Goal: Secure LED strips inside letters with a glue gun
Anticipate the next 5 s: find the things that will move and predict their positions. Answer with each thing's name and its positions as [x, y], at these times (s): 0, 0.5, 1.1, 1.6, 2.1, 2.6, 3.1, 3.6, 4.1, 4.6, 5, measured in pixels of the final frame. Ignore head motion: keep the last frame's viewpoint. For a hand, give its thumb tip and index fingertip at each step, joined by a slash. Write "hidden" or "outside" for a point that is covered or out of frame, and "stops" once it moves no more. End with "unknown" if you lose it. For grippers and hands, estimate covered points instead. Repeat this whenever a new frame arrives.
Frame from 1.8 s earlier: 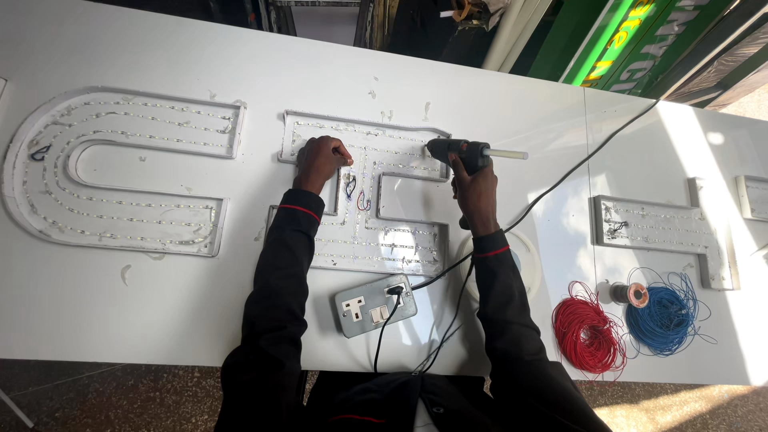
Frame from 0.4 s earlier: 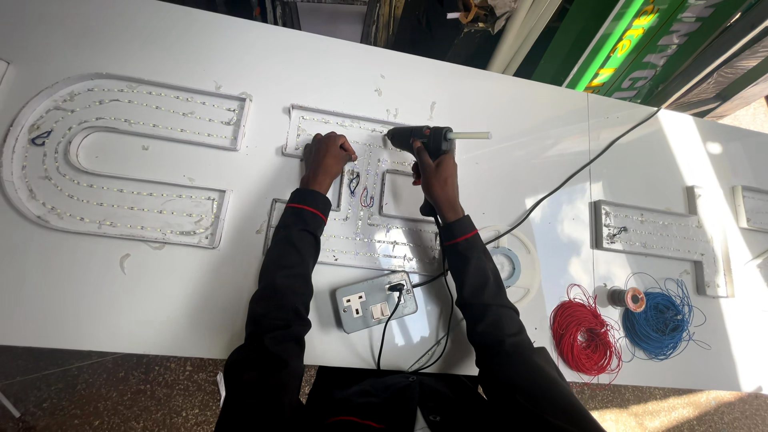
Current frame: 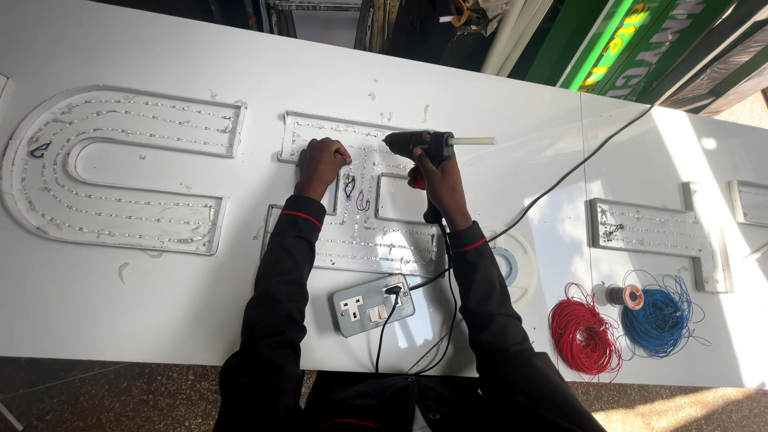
black hot glue gun: [421, 146] [388, 134] [388, 141] [367, 140] [366, 144] [382, 149] [382, 152] [363, 130] [364, 128] [342, 121] [342, 121]
left hand: [348, 161]/[348, 161] [312, 147]/[318, 141] [295, 148]/[300, 136] [299, 151]/[299, 141] [310, 147]/[313, 141] [326, 150]/[328, 143] [311, 121]/[314, 116] [284, 140]/[287, 126] [280, 146]/[284, 135] [286, 148]/[288, 145] [288, 151]/[290, 148]
right hand: [414, 147]/[417, 149] [381, 135]/[390, 139] [380, 141]/[385, 147] [363, 140]/[367, 150] [357, 147]/[370, 153] [376, 149]/[378, 162] [374, 154]/[381, 158] [356, 133]/[370, 136] [356, 129]/[370, 137] [335, 122]/[349, 129] [333, 123]/[353, 130]

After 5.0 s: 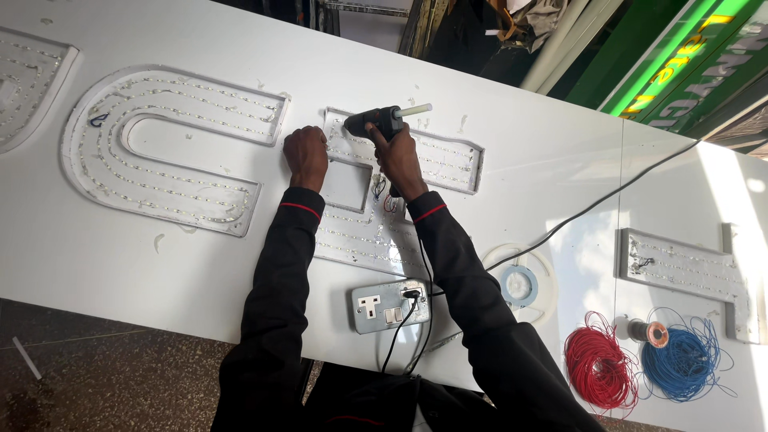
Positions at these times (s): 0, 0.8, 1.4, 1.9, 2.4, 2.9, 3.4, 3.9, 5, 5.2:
black hot glue gun: [377, 122] [367, 137] [380, 127] [370, 119] [394, 148] [383, 146] [463, 172] [472, 197] [396, 232] [398, 238]
left hand: [319, 146]/[321, 144] [315, 145]/[314, 142] [315, 145]/[314, 142] [317, 145]/[315, 140] [317, 149]/[315, 142] [318, 146]/[313, 139] [310, 140]/[314, 142] [351, 226]/[358, 221] [387, 324]/[357, 287] [386, 323]/[356, 287]
right hand: [368, 124]/[386, 133] [356, 137]/[372, 145] [373, 128]/[383, 132] [359, 119]/[374, 129] [391, 149]/[398, 156] [372, 147]/[389, 156] [461, 168]/[455, 182] [467, 198]/[460, 198] [390, 234]/[397, 249] [395, 243]/[402, 252]

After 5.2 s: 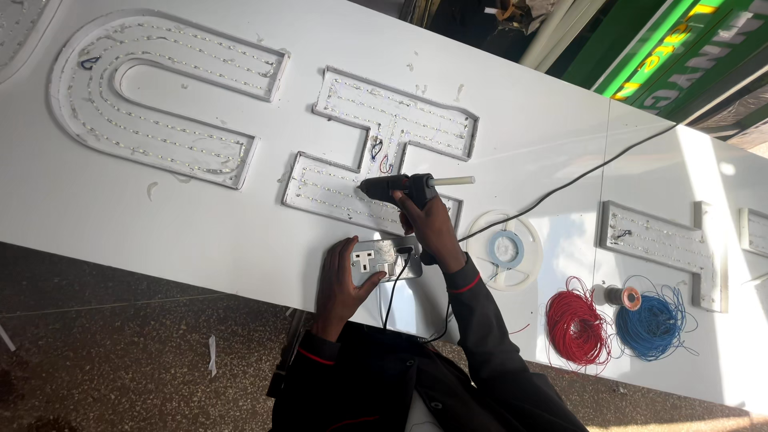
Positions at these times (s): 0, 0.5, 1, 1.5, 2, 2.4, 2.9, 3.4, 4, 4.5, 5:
black hot glue gun: [400, 190] [400, 192] [442, 226] [469, 280] [428, 309] [381, 322] [373, 284] [370, 234] [262, 149] [194, 158] [217, 165]
grey double power socket box: [384, 260] [385, 260] [383, 260] [380, 259] [376, 259] [374, 260] [360, 261] [316, 230] [238, 230] [249, 217] [249, 217]
left hand: [384, 274]/[356, 238] [388, 276]/[358, 238] [389, 282]/[355, 233] [382, 283]/[353, 237] [377, 284]/[352, 238] [374, 288]/[358, 243] [357, 282]/[358, 253] [299, 261]/[302, 236] [237, 260]/[233, 230] [165, 167]/[164, 146] [179, 181]/[185, 159]
right hand: [397, 193]/[402, 205] [391, 197]/[402, 203] [442, 232]/[433, 229] [459, 290]/[450, 281] [410, 319]/[403, 309] [362, 330]/[359, 320] [350, 286]/[354, 282] [352, 238]/[361, 236] [246, 157]/[236, 161] [170, 168]/[178, 163] [196, 173]/[198, 177]

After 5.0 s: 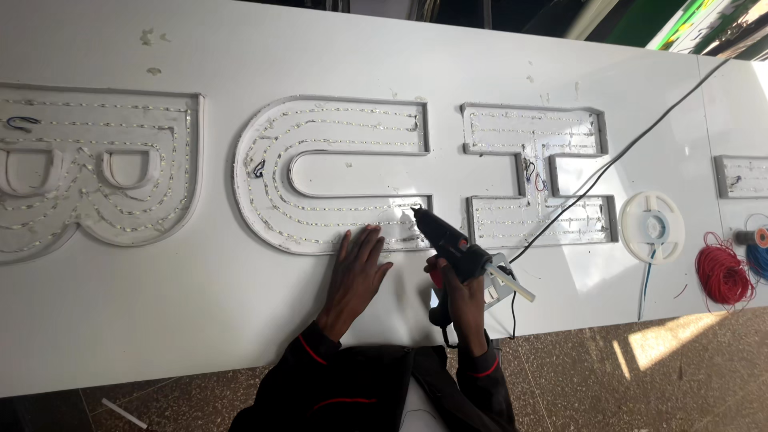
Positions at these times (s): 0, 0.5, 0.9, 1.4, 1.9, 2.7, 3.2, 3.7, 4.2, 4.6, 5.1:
black hot glue gun: [452, 246] [468, 244] [463, 245] [448, 244] [443, 233] [439, 241] [436, 258] [436, 256] [397, 247] [392, 246] [386, 232]
left hand: [393, 263]/[382, 239] [425, 281]/[425, 245] [423, 281]/[420, 240] [406, 250]/[384, 215] [392, 251]/[371, 217] [385, 252]/[372, 219] [381, 259]/[371, 225] [378, 261]/[362, 227] [352, 262]/[328, 228] stops
right hand: [440, 260]/[431, 260] [455, 259]/[450, 255] [450, 259]/[445, 255] [444, 250]/[431, 269] [440, 239]/[433, 261] [435, 252]/[435, 267] [435, 264]/[438, 274] [430, 264]/[436, 276] [391, 262]/[395, 266] [386, 256]/[397, 257] [378, 241]/[384, 243]

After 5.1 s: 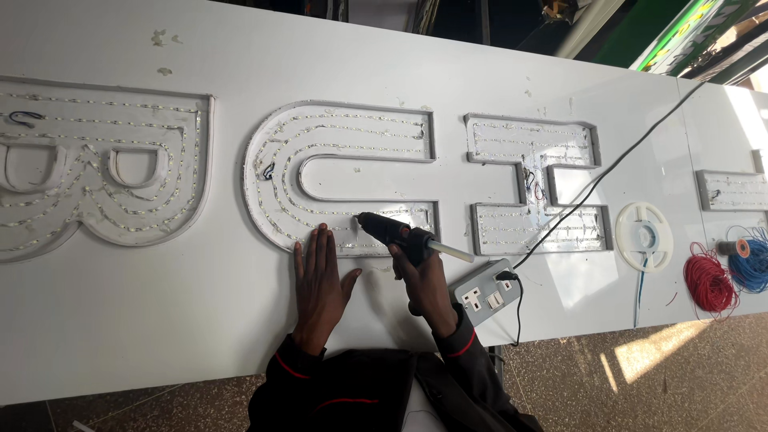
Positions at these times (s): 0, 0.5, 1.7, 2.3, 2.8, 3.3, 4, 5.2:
black hot glue gun: [397, 236] [398, 237] [378, 253] [371, 227] [368, 235] [344, 235] [331, 239] [343, 224]
left hand: [361, 270]/[332, 233] [360, 272]/[331, 235] [349, 283]/[314, 247] [350, 281]/[315, 249] [348, 283]/[313, 245] [291, 240]/[285, 227] [278, 253]/[267, 214] [286, 247]/[264, 215]
right hand: [390, 244]/[395, 247] [391, 247]/[400, 245] [371, 266]/[390, 260] [364, 240]/[382, 234] [363, 245]/[372, 245] [340, 252]/[345, 250] [331, 249]/[338, 262] [343, 234]/[346, 238]

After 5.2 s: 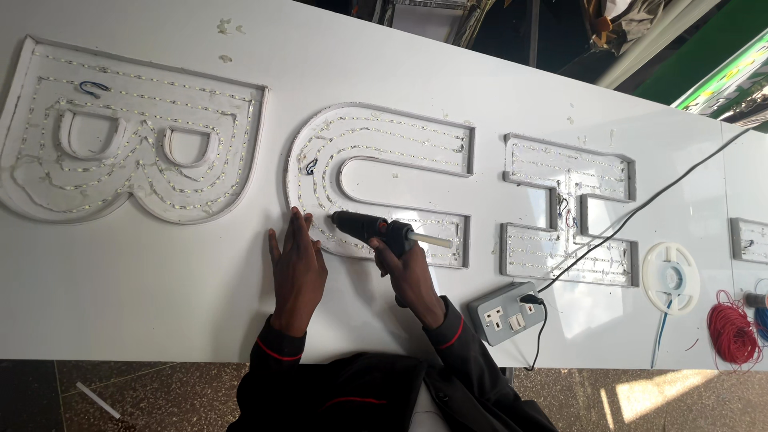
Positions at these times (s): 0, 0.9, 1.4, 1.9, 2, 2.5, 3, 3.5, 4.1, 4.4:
black hot glue gun: [373, 229] [348, 181] [356, 187] [366, 162] [365, 161] [363, 160] [361, 161] [365, 167] [365, 169] [371, 159]
left hand: [315, 245]/[298, 212] [324, 214]/[288, 189] [326, 207]/[283, 184] [316, 185]/[294, 155] [320, 188]/[295, 157] [321, 190]/[290, 156] [321, 192]/[288, 156] [321, 193]/[289, 157] [312, 202]/[288, 156] [289, 181]/[258, 154]
right hand: [373, 239]/[374, 243] [344, 189]/[348, 187] [352, 195]/[355, 198] [358, 169]/[360, 166] [357, 171]/[361, 166] [362, 164]/[361, 165] [359, 166]/[359, 170] [360, 171]/[362, 174] [361, 174]/[365, 175] [366, 165]/[366, 160]

